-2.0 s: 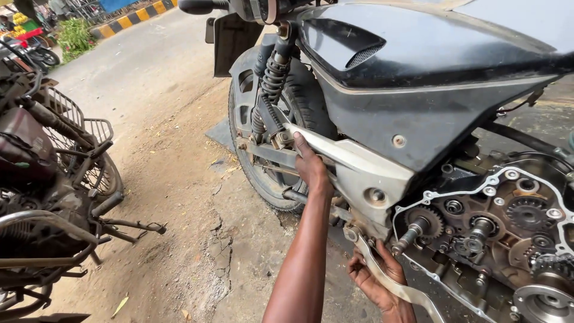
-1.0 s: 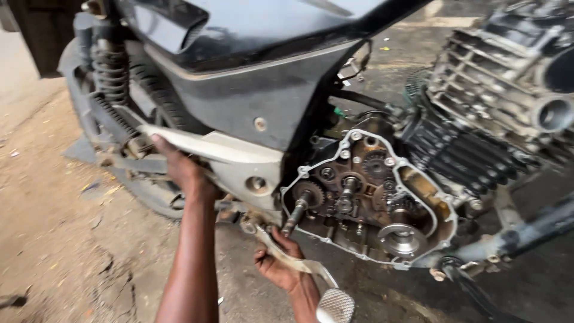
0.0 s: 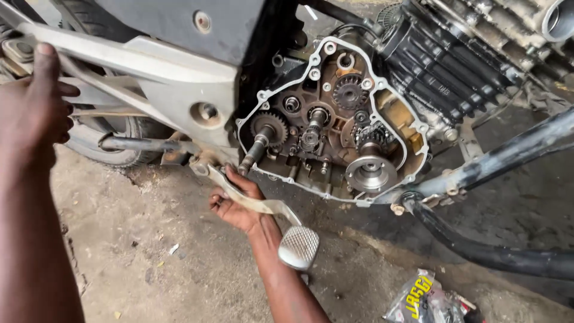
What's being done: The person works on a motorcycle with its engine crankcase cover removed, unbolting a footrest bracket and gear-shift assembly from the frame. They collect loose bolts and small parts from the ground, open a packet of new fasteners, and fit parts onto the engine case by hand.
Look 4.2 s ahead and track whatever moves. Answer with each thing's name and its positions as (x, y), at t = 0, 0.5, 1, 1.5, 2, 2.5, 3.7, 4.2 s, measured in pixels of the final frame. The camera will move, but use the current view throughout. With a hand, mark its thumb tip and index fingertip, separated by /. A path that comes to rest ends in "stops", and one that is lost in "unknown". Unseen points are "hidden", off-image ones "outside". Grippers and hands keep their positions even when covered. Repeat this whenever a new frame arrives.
silver footrest bracket with pedal: (193, 103) (194, 109) (192, 118) (191, 115) (193, 113) (194, 116) (194, 104) (190, 105)
left hand: (44, 46)/(59, 82) (68, 87)/(75, 103) (51, 77)/(65, 87) (47, 76)/(63, 87) (51, 80)/(70, 94) (51, 88)/(77, 93) (43, 73)/(72, 82) (232, 195)/(226, 182)
right hand: (230, 168)/(222, 167) (230, 170)/(215, 167) (230, 174)/(216, 174) (227, 174)/(214, 170) (232, 174)/(221, 173) (226, 177)/(214, 177) (221, 165)/(208, 168) (219, 164)/(210, 164)

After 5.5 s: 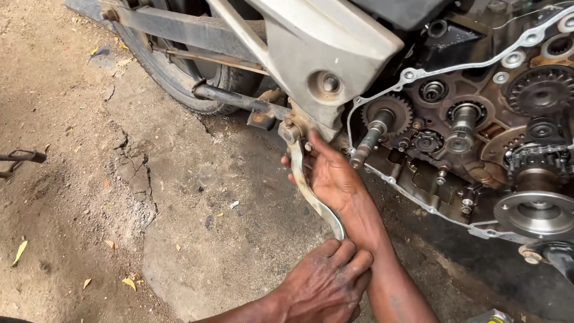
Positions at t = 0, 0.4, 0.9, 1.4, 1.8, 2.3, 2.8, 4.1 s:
silver footrest bracket with pedal: (314, 70) (313, 69) (308, 64) (321, 64) (332, 60) (230, 120) (230, 161) (221, 208)
left hand: (359, 296)/(355, 274) (359, 300)/(350, 287) (358, 299)/(355, 274) (385, 268)/(372, 230) (224, 1)/(235, 14) (114, 85)/(140, 55) (135, 146)/(170, 133) (185, 182)/(189, 187)
right hand: (315, 139)/(301, 137) (303, 140)/(296, 140) (305, 149)/(296, 146) (375, 181)/(361, 187) (465, 281)/(414, 223) (313, 311)/(336, 280) (306, 282)/(347, 256) (300, 259)/(298, 251)

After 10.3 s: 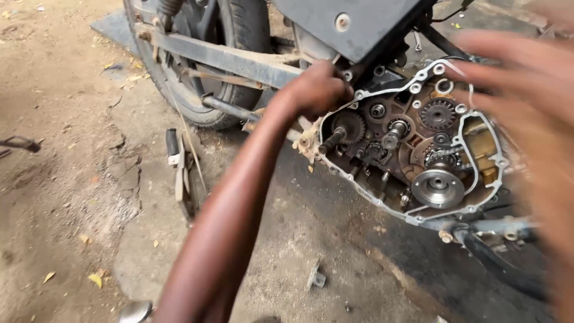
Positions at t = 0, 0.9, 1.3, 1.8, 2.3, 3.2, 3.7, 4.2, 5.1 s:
left hand: (347, 73)/(341, 77) (356, 43)/(354, 39) (351, 51)/(340, 42) (352, 50)/(337, 48) (351, 49)/(335, 44) (352, 43)/(338, 46) (358, 41)/(343, 49) (357, 42)/(340, 47) (362, 36)/(349, 43)

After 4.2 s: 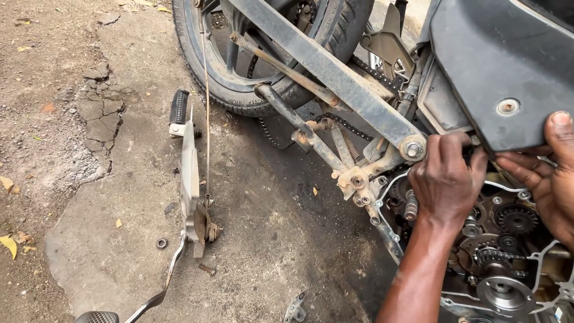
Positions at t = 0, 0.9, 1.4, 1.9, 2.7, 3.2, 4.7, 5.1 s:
left hand: (482, 145)/(461, 139) (484, 139)/(465, 138) (471, 156)/(457, 149) (456, 155)/(449, 147) (450, 153)/(441, 149) (454, 151)/(443, 142) (452, 154)/(443, 146) (470, 161)/(453, 159)
right hand: (556, 123)/(519, 137) (535, 151)/(518, 147) (542, 130)/(513, 140) (526, 126)/(506, 130) (523, 127)/(502, 130) (524, 121)/(503, 128) (529, 130)/(502, 144) (537, 146)/(512, 159)

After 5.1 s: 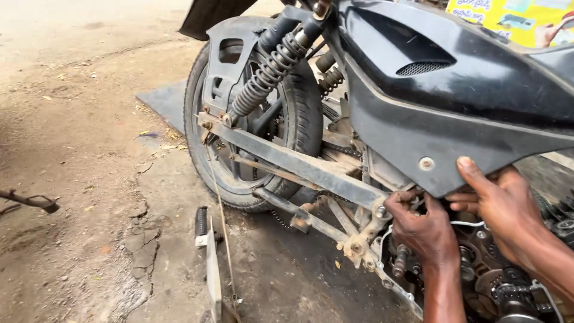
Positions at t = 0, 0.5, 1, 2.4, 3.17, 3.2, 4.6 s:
short silver bolt: hidden (401, 259) hidden outside stops
left hand: (427, 189)/(410, 193) (359, 248)/(366, 242) unknown
right hand: (465, 163)/(464, 176) (470, 159)/(473, 162) (478, 200)/(477, 197) outside outside outside outside

